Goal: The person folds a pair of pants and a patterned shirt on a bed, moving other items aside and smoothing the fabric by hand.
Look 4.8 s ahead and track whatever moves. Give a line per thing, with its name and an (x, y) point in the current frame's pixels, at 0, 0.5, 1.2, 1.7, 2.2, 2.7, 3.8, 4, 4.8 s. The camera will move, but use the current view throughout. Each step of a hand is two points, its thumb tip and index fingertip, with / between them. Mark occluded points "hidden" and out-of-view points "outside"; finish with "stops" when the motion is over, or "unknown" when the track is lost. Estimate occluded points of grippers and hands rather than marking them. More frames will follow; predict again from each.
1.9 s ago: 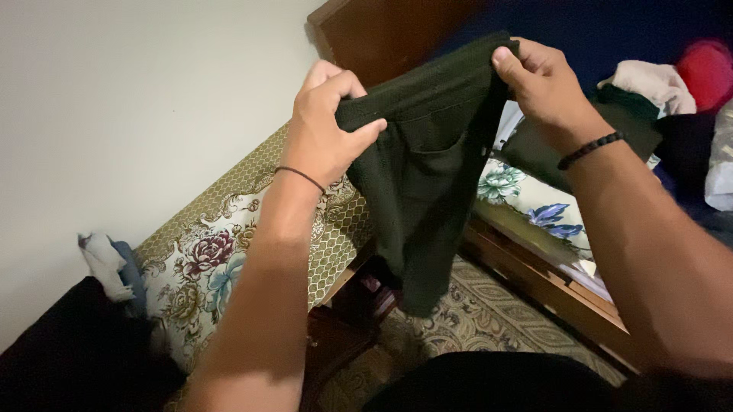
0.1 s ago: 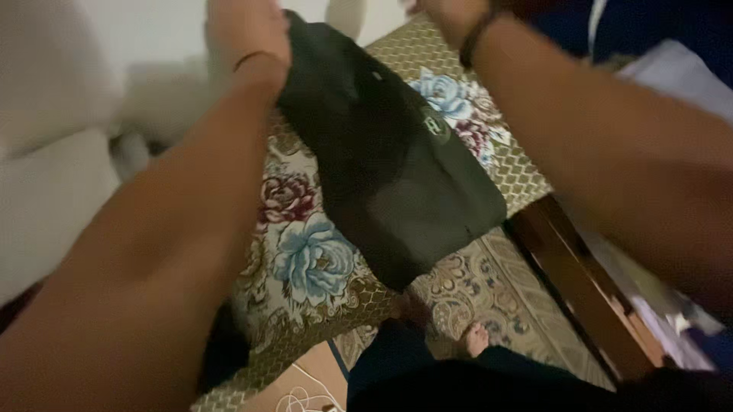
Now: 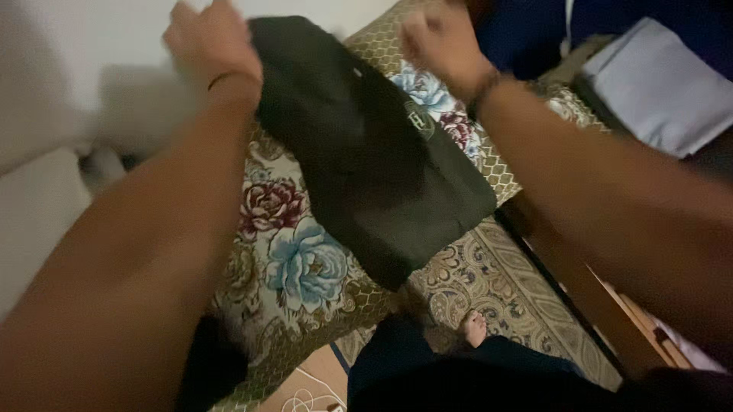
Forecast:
dark green pants: (366, 158) (373, 154) (381, 165) (390, 183) (368, 180) (357, 178) (380, 155) (385, 152) (371, 160)
left hand: (221, 19)/(220, 24) (322, 159)/(301, 167) (382, 123)/(399, 103) (392, 99)/(395, 92) (312, 100)/(313, 90) (278, 153)/(277, 139) (344, 229)/(337, 225) (359, 220)/(343, 204) (332, 248)/(327, 255)
right hand: (416, 32)/(414, 52) (478, 184)/(484, 183) (480, 207)/(486, 198) (492, 224)/(492, 221) (497, 234)/(502, 234) (436, 235)/(438, 228) (372, 237)/(376, 230) (375, 232)/(380, 226) (379, 223)/(383, 223)

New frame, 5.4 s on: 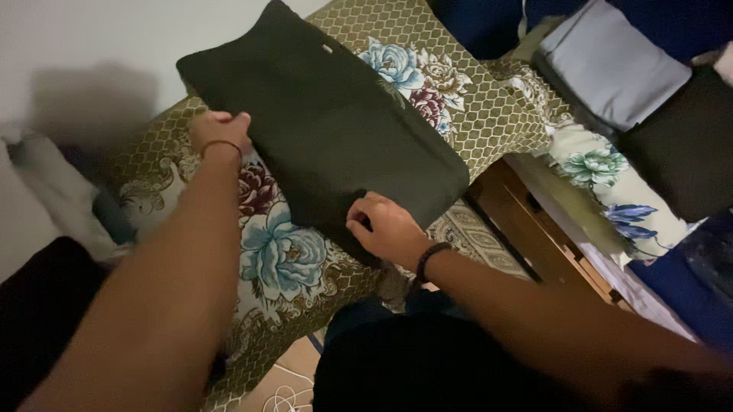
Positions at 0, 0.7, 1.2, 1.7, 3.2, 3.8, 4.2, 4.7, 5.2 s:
dark green pants: (330, 132) (328, 128) (332, 131) (332, 134) (352, 154) (349, 146) (345, 138) (343, 139) (350, 145)
left hand: (244, 117)/(233, 123) (254, 112)/(245, 125) (266, 136)/(249, 154) (237, 155)/(245, 160) (282, 232)/(276, 227) (285, 240)/(278, 232) (286, 238)/(277, 232) (278, 237)/(272, 233) (286, 239)/(280, 236)
right hand: (351, 224)/(354, 223) (347, 222)/(352, 221) (347, 223)/(353, 222) (354, 226)/(360, 225) (391, 99)/(409, 72) (336, 45)/(363, 39) (300, 21)/(306, 12) (351, 45)/(341, 20) (348, 49)/(364, 48)

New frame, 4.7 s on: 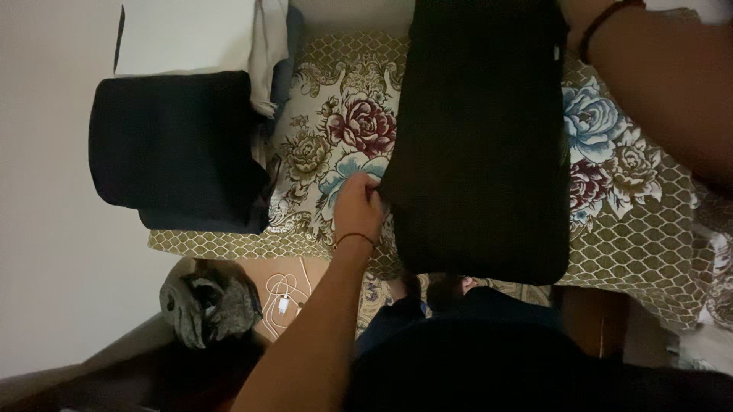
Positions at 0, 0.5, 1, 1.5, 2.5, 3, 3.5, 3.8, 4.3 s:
dark green pants: (481, 140) (484, 148) (479, 153) (479, 153) (471, 156) (469, 159) (480, 160) (485, 159) (490, 155)
left hand: (375, 191)/(372, 184) (378, 195)/(374, 190) (375, 189)/(367, 184) (387, 192)/(387, 193) (394, 221)/(380, 229) (405, 282)/(400, 271) (407, 273)/(406, 271) (419, 273)/(413, 273) (406, 268)/(400, 269)
right hand: (547, 53)/(555, 23) (549, 58)/(565, 65) (557, 67)/(562, 88) (562, 141)/(561, 119) (544, 207)/(557, 221) (547, 252)/(552, 257) (568, 264)/(565, 267) (562, 271)/(569, 271) (580, 268)/(592, 270)

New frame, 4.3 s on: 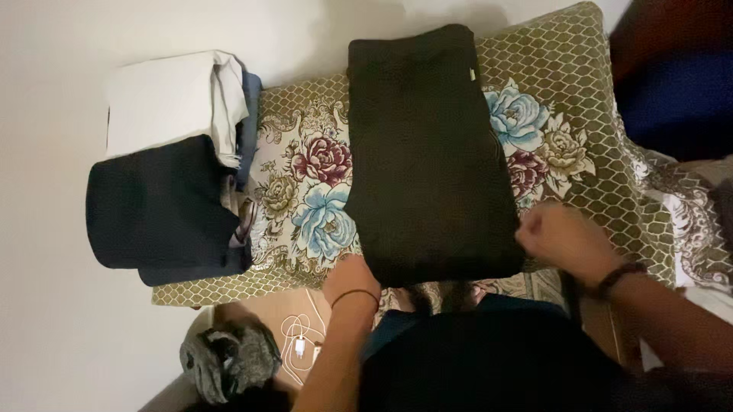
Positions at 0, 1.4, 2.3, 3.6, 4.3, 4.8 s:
left hand: (367, 270)/(363, 273) (411, 226)/(381, 188) (415, 129)/(400, 93) (404, 193)/(387, 159) (400, 215)/(374, 179) (401, 211)/(365, 180)
right hand: (517, 247)/(530, 248) (442, 216)/(447, 167) (444, 211)/(444, 165) (446, 214)/(444, 167) (426, 176)/(433, 133) (428, 179)/(438, 139)

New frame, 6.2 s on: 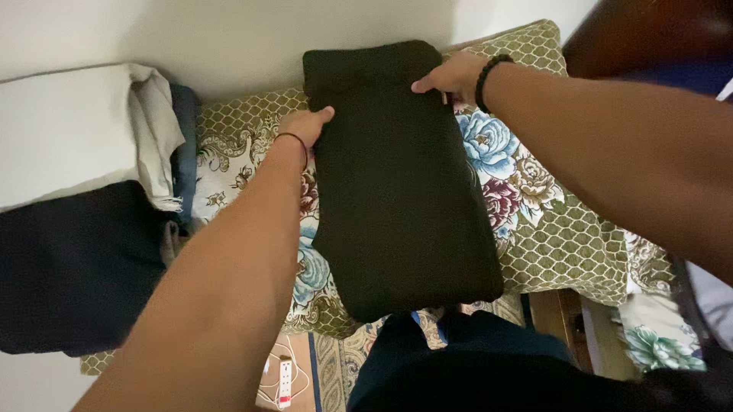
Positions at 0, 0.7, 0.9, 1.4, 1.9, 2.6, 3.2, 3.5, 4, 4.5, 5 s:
dark green pants: (396, 185) (395, 166) (399, 152) (425, 207) (420, 231) (421, 233) (419, 227) (419, 225) (428, 231) (400, 147) (385, 116)
left hand: (332, 112)/(309, 116) (323, 78)/(323, 69) (324, 80)/(315, 61) (357, 202)/(350, 184) (361, 299)/(380, 283) (356, 210)/(334, 207) (357, 214)/(315, 192) (360, 216)/(337, 203) (354, 255)/(338, 245) (239, 162)/(257, 83) (302, 56)/(286, 36)
right hand: (416, 87)/(441, 91) (422, 49)/(423, 44) (446, 40)/(438, 27) (494, 169)/(494, 140) (498, 304)/(483, 268) (456, 157)/(450, 163) (449, 169)/(476, 145) (450, 189)/(469, 150) (494, 225)/(500, 171) (543, 94)/(546, 37) (443, 29)/outside

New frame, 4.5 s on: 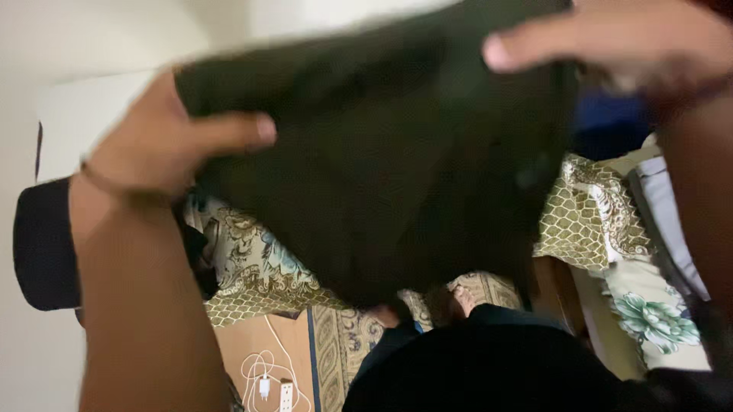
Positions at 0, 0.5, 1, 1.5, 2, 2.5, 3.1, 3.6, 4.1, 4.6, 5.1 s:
dark green pants: (389, 143) (379, 132) (382, 157) (400, 230) (406, 249) (409, 251) (406, 163) (391, 118) (400, 190) (419, 213) (418, 210)
left hand: (262, 138)/(277, 83) (308, 83)/(294, 68) (300, 147)/(285, 130) (353, 303)/(344, 292) (361, 257)/(321, 229) (368, 241)/(358, 228) (330, 129)/(333, 93) (336, 105)/(311, 80) (380, 269)/(355, 252) (384, 195)/(343, 197) (380, 191)/(355, 195)
right hand: (495, 89)/(497, 52) (422, 57)/(437, 16) (440, 114)/(435, 68) (465, 278)/(450, 237) (444, 238)/(456, 192) (432, 223)/(437, 196) (474, 99)/(473, 69) (426, 76)/(435, 48) (451, 272)/(454, 226) (430, 168)/(443, 165) (454, 156)/(448, 169)

